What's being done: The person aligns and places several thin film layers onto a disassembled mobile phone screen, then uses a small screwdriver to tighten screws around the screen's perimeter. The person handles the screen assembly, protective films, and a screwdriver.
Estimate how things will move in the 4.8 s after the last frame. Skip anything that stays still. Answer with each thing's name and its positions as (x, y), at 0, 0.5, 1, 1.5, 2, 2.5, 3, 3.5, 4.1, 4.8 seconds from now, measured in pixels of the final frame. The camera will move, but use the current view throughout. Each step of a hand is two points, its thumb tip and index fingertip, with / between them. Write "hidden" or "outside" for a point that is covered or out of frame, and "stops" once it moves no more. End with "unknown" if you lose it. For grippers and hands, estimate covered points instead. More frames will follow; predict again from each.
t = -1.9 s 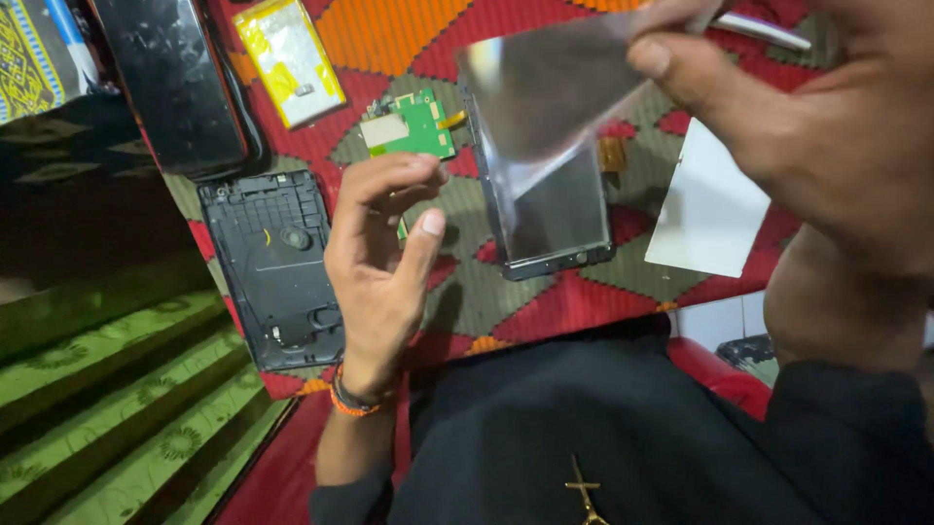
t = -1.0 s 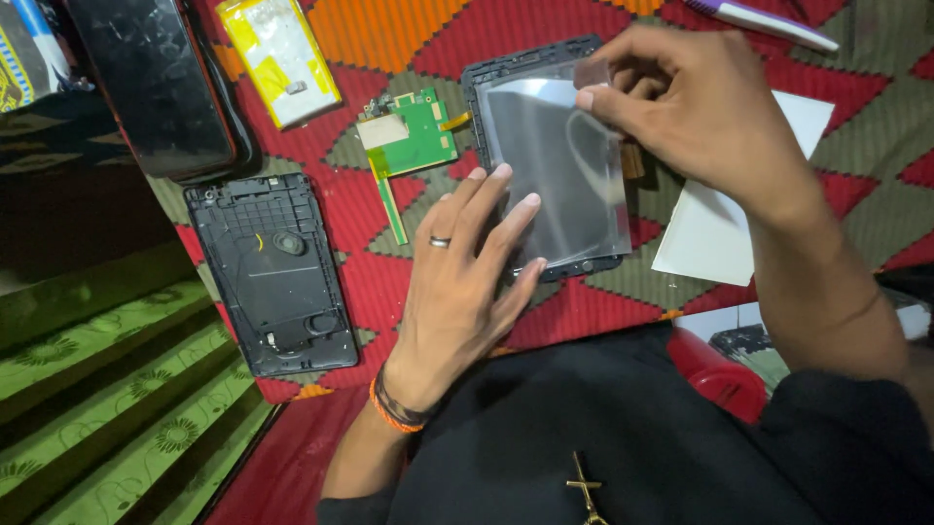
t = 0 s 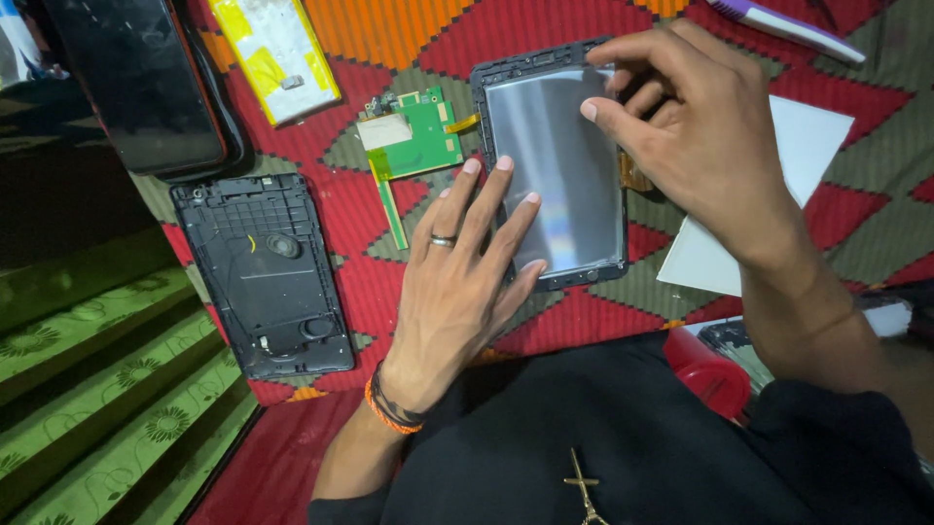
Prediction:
frosted translucent film: (795, 153) (795, 153) (795, 153) (795, 153) (795, 153) (795, 153) (795, 153) (795, 153) (825, 196) (828, 201)
left hand: (537, 267)/(533, 197) (536, 265)/(532, 195) (539, 265)/(536, 195) (539, 266)/(535, 196) (539, 265)/(535, 194) (556, 268)/(553, 193) (561, 266)/(565, 199) (561, 264)/(568, 202) (553, 261)/(564, 205) (549, 261)/(562, 208)
right hand: (592, 110)/(601, 63) (618, 124)/(628, 67) (577, 186)/(583, 125) (594, 188)/(604, 124) (598, 184)/(603, 127) (792, 199)/(848, 104) (789, 206)/(852, 104) (787, 210)/(843, 110) (730, 315)/(803, 165) (733, 304)/(823, 163)

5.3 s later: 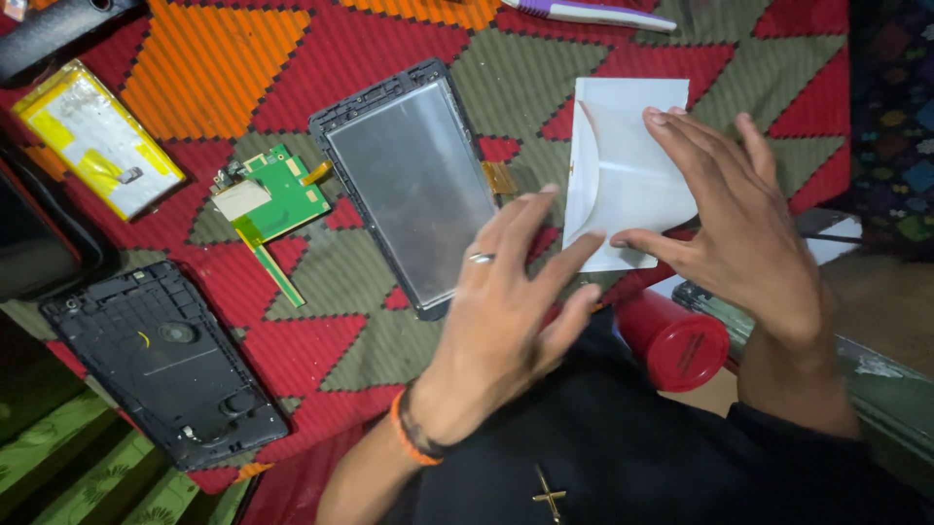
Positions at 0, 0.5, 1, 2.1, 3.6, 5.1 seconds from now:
frosted translucent film: (630, 172) (685, 174) (552, 308) (371, 232) (353, 214) (374, 213)
left hand: (588, 291)/(592, 231) (588, 299)/(614, 249) (499, 324)/(512, 274) (426, 330)/(413, 302) (425, 318)/(412, 288) (430, 318)/(376, 242)
right hand: (622, 259)/(656, 125) (668, 243)/(748, 104) (588, 224)/(549, 134) (437, 132)/(429, 88) (493, 332)/(468, 268) (494, 287)/(478, 276)

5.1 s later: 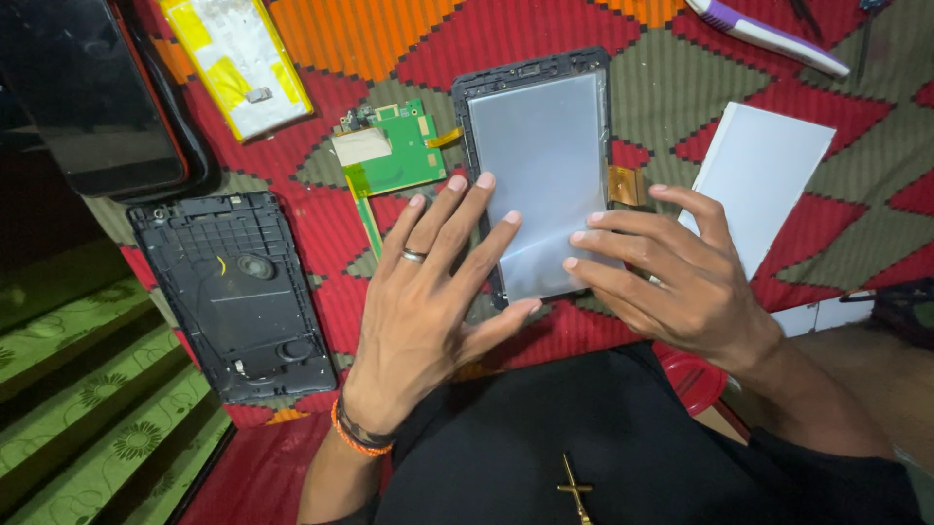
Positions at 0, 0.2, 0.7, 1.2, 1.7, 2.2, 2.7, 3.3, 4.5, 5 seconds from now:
translucent panel with white edge strip: (752, 187) (752, 187) (752, 187) (752, 187) (752, 187) (752, 187) (752, 187) (770, 214) (784, 236) (898, 293)
left hand: (532, 304)/(510, 214) (531, 303)/(512, 214) (529, 298)/(514, 214) (529, 303)/(516, 216) (525, 294)/(515, 218) (513, 282)/(517, 220) (530, 291)/(536, 225) (543, 292)/(560, 245) (542, 300)/(560, 260) (651, 334)/(673, 292)
right hand: (586, 287)/(579, 273) (584, 287)/(577, 273) (581, 291)/(573, 276) (581, 295)/(571, 279) (585, 302)/(582, 281) (588, 294)/(581, 281) (778, 226)/(855, 141) (759, 224)/(817, 136) (746, 192)/(789, 130) (858, 232)/(899, 172)

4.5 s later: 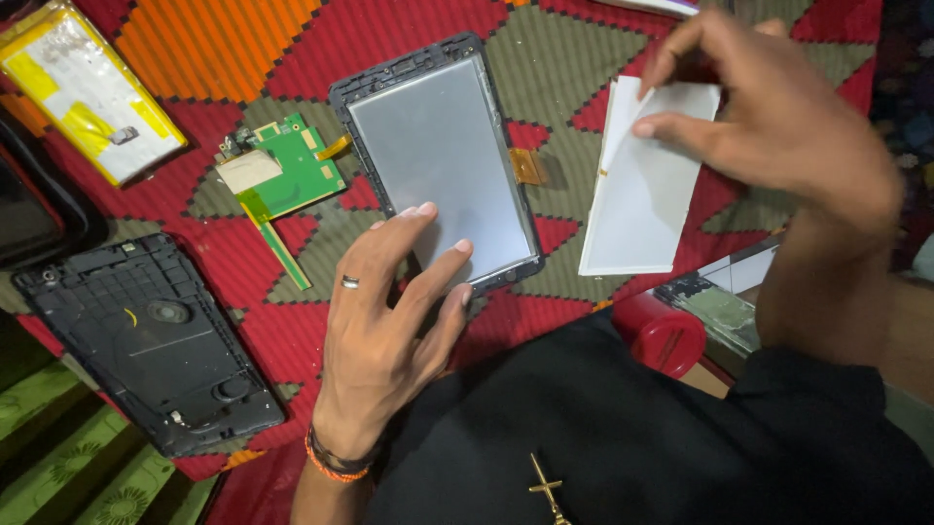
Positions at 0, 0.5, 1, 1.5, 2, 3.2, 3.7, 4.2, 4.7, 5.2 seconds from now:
translucent panel with white edge strip: (647, 178) (698, 207) (717, 287) (690, 329) (541, 226) (504, 248) (487, 233) (455, 185) (439, 180) (435, 184)
left hand: (460, 289)/(459, 246) (561, 299)/(565, 254) (588, 288)/(595, 260) (570, 301)/(587, 288) (486, 322)/(505, 288) (481, 312)/(465, 265) (459, 354)/(386, 251) (469, 322)/(432, 268) (401, 281)/(375, 235) (419, 291)/(416, 243)
right hand: (639, 143)/(662, 76) (731, 160)/(747, 95) (881, 159)/(806, 111) (656, 276)/(593, 262) (628, 205)/(615, 190) (585, 225)/(568, 208) (554, 188)/(548, 179) (523, 153)/(519, 141) (522, 154)/(510, 156) (533, 158)/(507, 156)

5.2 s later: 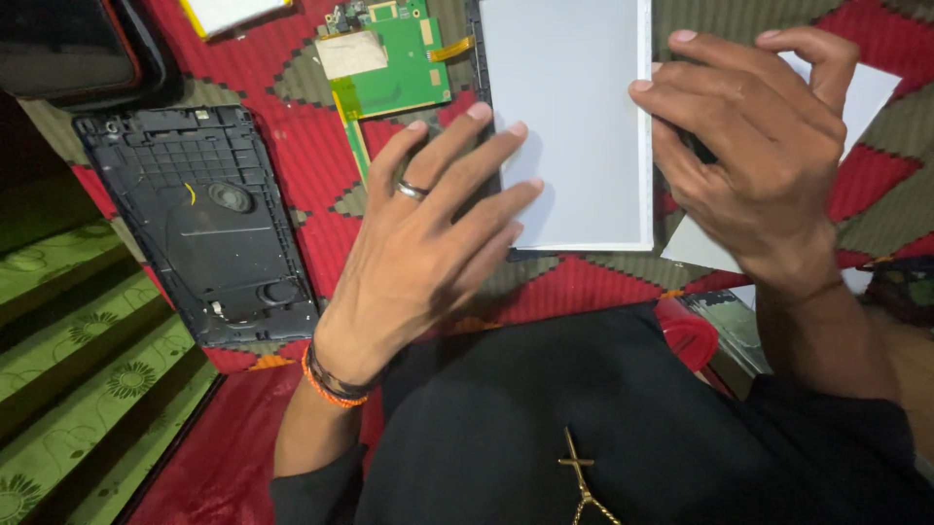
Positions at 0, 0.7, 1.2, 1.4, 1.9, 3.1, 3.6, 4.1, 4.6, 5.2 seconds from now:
opaque white sheet: (861, 102) (861, 102) (861, 102) (861, 102) (861, 102) (861, 102) (861, 102) (835, 159) (920, 132) (915, 143)
left hand: (513, 233)/(533, 179) (525, 251)/(530, 227) (538, 233)/(554, 175) (540, 235)/(554, 177) (539, 238)/(552, 180) (545, 232)/(582, 96) (580, 227)/(620, 100) (591, 232)/(632, 145) (714, 279)/(763, 227) (700, 262)/(737, 208)
right hand: (673, 119)/(649, 108) (659, 122)/(640, 101) (656, 151)/(648, 120) (643, 154)/(644, 122) (630, 154)/(631, 94) (678, 214)/(719, 97) (778, 207)/(895, 93) (789, 174)/(891, 95) (824, 157)/(908, 81) (797, 186)/(876, 117)

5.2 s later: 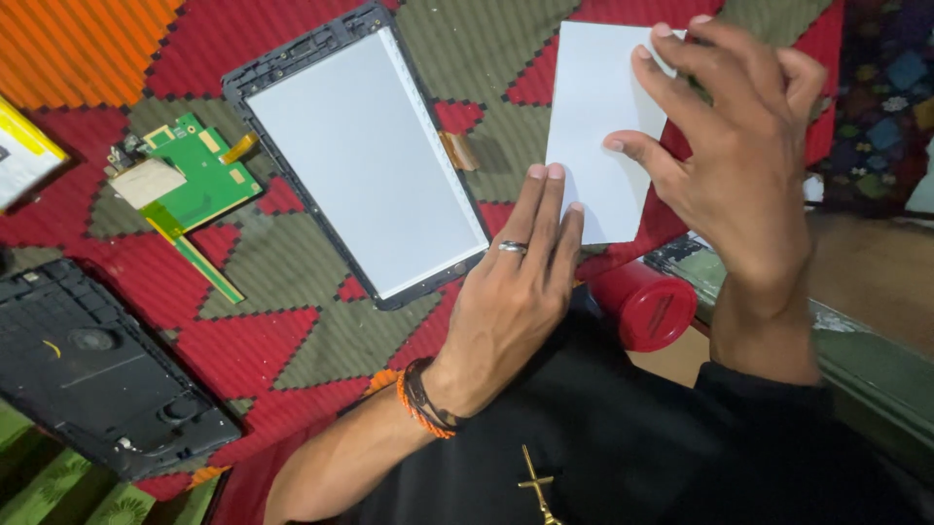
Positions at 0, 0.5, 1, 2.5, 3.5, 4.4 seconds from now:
opaque white sheet: (610, 134) (608, 150) (616, 162) (647, 208) hidden hidden
shiny metal backing plate: hidden (623, 56) (623, 56) hidden (357, 251) (340, 186)
left hand: (554, 259)/(564, 200) (560, 258)/(565, 201) (562, 262)/(568, 205) (638, 335)/(597, 210) (382, 274)/(359, 220) (340, 259)/(323, 201)
right hand: (617, 157)/(648, 79) (618, 162)/(645, 86) (673, 142)/(758, 50) (822, 162)/(854, 113) (489, 280)/(468, 284) (487, 237)/(480, 209)

